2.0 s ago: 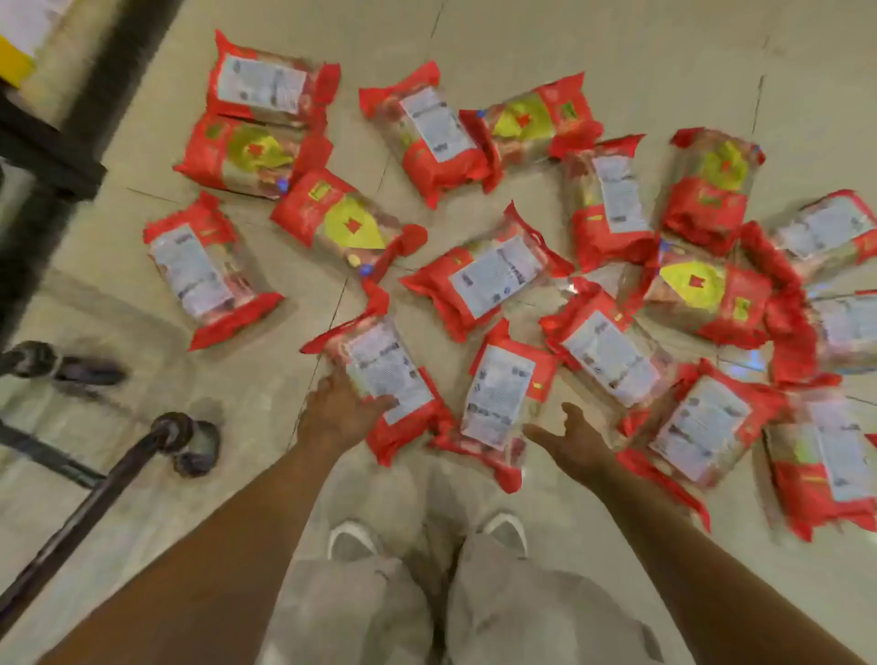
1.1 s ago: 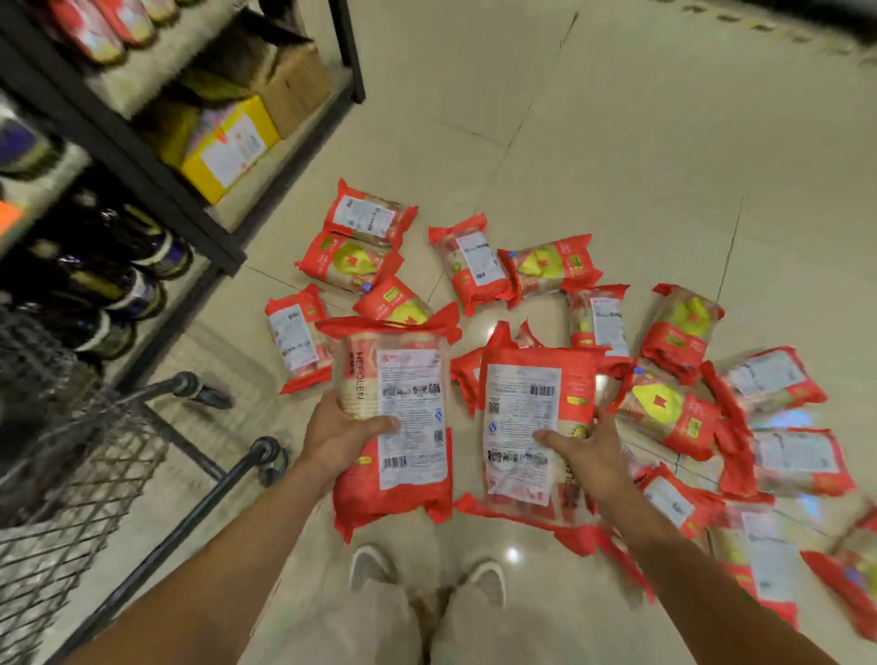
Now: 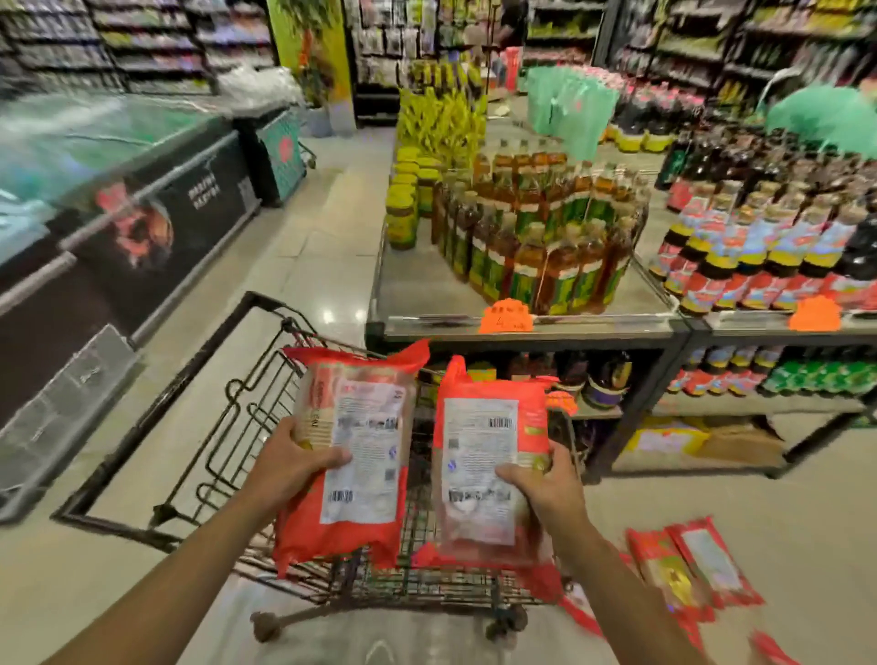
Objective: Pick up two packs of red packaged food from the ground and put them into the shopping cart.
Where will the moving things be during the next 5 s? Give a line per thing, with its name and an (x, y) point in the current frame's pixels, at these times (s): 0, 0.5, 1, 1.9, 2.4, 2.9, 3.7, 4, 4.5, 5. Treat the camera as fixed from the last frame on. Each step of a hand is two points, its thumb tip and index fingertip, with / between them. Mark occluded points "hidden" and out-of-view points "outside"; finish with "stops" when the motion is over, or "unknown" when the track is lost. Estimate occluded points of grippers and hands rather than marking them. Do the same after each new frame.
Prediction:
red food pack: (351, 457) (373, 466) (389, 483) (390, 474) (390, 474) (390, 474) (390, 474) (390, 474) (390, 474) hidden
red food pack: (491, 473) (441, 479) (448, 488) (450, 477) stops
red food pack: (590, 578) (590, 578) (590, 578) (590, 578) hidden hidden (586, 582) (592, 586) (740, 524) (495, 437)
red food pack: outside outside outside outside outside outside outside outside outside (653, 477)
left hand: (357, 462)/(322, 427) (375, 465)/(356, 453) (375, 475)/(369, 483) (552, 560)/(549, 517) outside (772, 606)/(772, 561) (599, 585)/(585, 576) (610, 589)/(593, 576) (770, 531)/(733, 500) (530, 458)/(507, 432)
right hand: (499, 475)/(528, 448) (442, 475)/(465, 466) (451, 484)/(465, 480) (614, 628)/(666, 613) outside (849, 647)/outside outside outside outside (664, 504)/(686, 474)

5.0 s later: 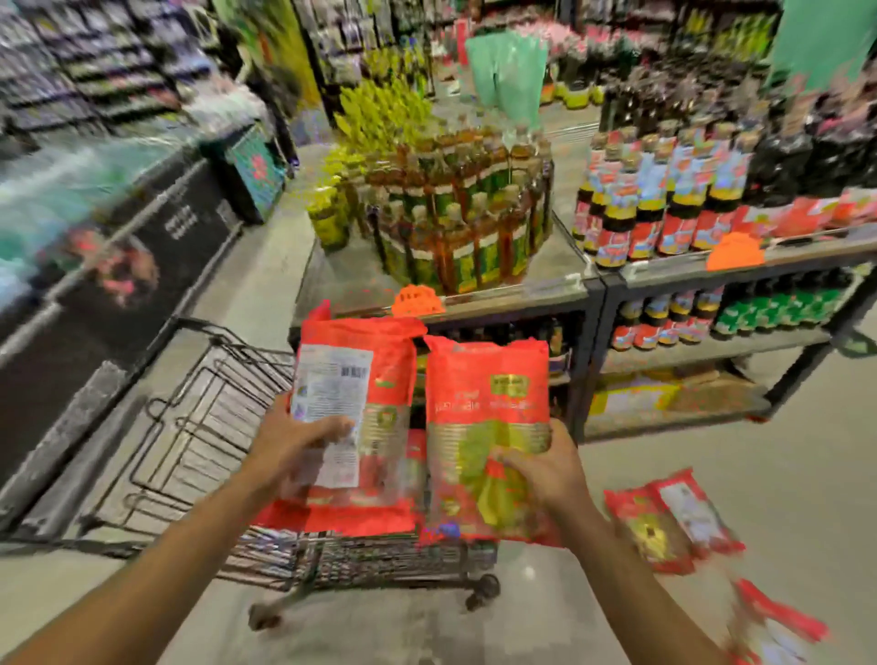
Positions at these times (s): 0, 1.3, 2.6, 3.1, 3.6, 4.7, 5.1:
red food pack: (352, 421) (336, 457) (337, 447) stops
red food pack: (489, 439) (445, 464) (458, 465) stops
red food pack: (650, 529) (650, 529) (650, 529) (650, 529) (650, 529) (639, 489) (647, 377)
red food pack: (695, 513) (695, 513) (695, 513) (695, 513) (695, 513) (702, 486) (756, 393)
left hand: (352, 436)/(337, 415) (333, 446)/(322, 444) outside/(624, 651) (677, 537)/(688, 481) (714, 485)/(696, 462) (647, 484)/(619, 483) (655, 374)/(619, 366)
right hand: (489, 462)/(520, 431) (435, 462)/(465, 452) outside (789, 574)/(850, 559) (769, 515)/(789, 508) (710, 490)/(733, 492) (766, 402)/(792, 401)

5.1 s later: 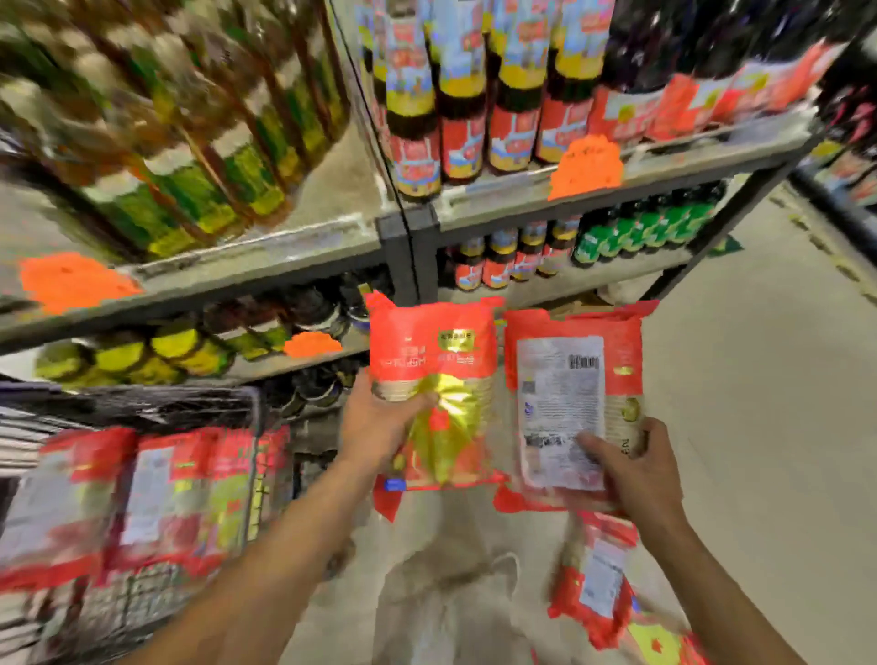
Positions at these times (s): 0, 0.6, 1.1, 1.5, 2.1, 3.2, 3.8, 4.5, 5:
red food pack: (433, 398) outside outside (138, 494) (116, 501) stops
red food pack: (575, 407) outside (127, 522) (216, 491) (204, 479) stops
left hand: (439, 399)/(403, 375) outside outside (132, 484)/(123, 478) outside unknown
right hand: (578, 439)/(614, 424) outside (91, 549)/(163, 521) (200, 507)/(237, 501) (14, 508)/(76, 458) unknown

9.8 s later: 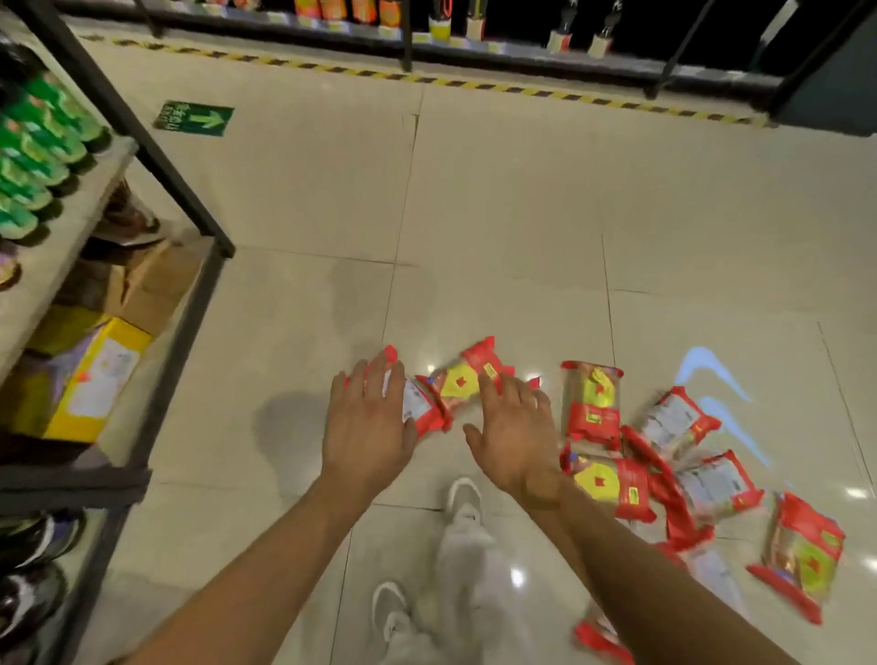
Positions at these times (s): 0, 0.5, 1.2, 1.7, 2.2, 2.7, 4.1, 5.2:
red food pack: (414, 399) (399, 401) (374, 412) (129, 385) hidden hidden outside hidden
red food pack: (466, 376) (468, 378) (466, 378) (333, 287) outside hidden outside hidden
left hand: (405, 431)/(392, 373) (404, 405)/(376, 400) (386, 411)/(360, 416) (94, 468)/outside unknown
right hand: (468, 426)/(486, 382) (460, 388)/(475, 395) (457, 381)/(480, 373) (307, 333)/(347, 232) unknown

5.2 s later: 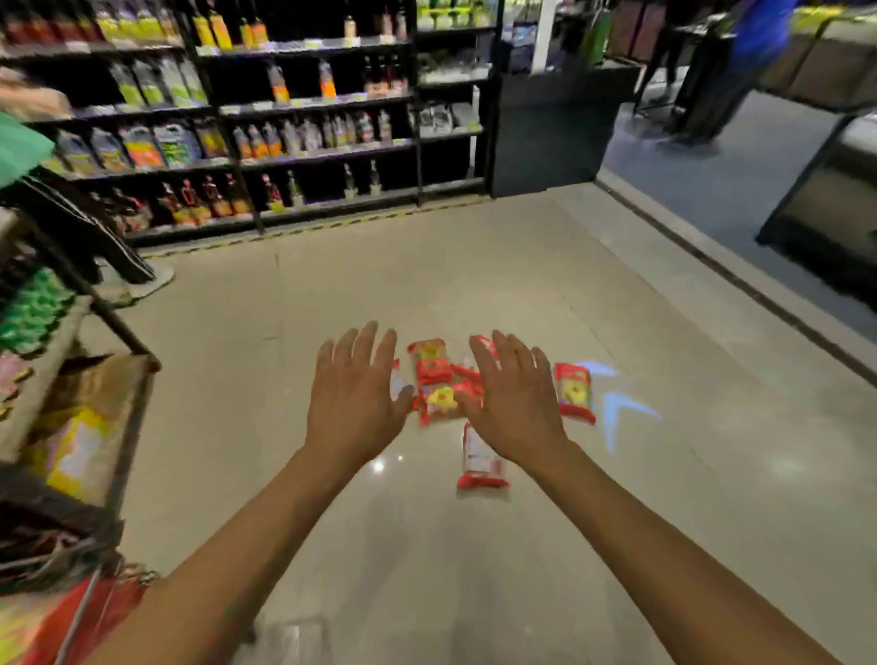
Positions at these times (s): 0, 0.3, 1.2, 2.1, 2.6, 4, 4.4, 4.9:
red food pack: (445, 399) (445, 399) (445, 399) (446, 399) (400, 283) outside outside outside
red food pack: (482, 457) (482, 457) (482, 457) (485, 439) (461, 289) outside outside outside
left hand: (408, 391)/(384, 339) (487, 365)/(473, 317) (446, 338)/(445, 322) (446, 398)/(440, 392) (399, 284)/(387, 274) outside outside outside
right hand: (459, 389)/(477, 345) (533, 370)/(550, 341) (481, 365)/(498, 362) (482, 436)/(499, 435) (462, 289)/(486, 283) outside outside outside

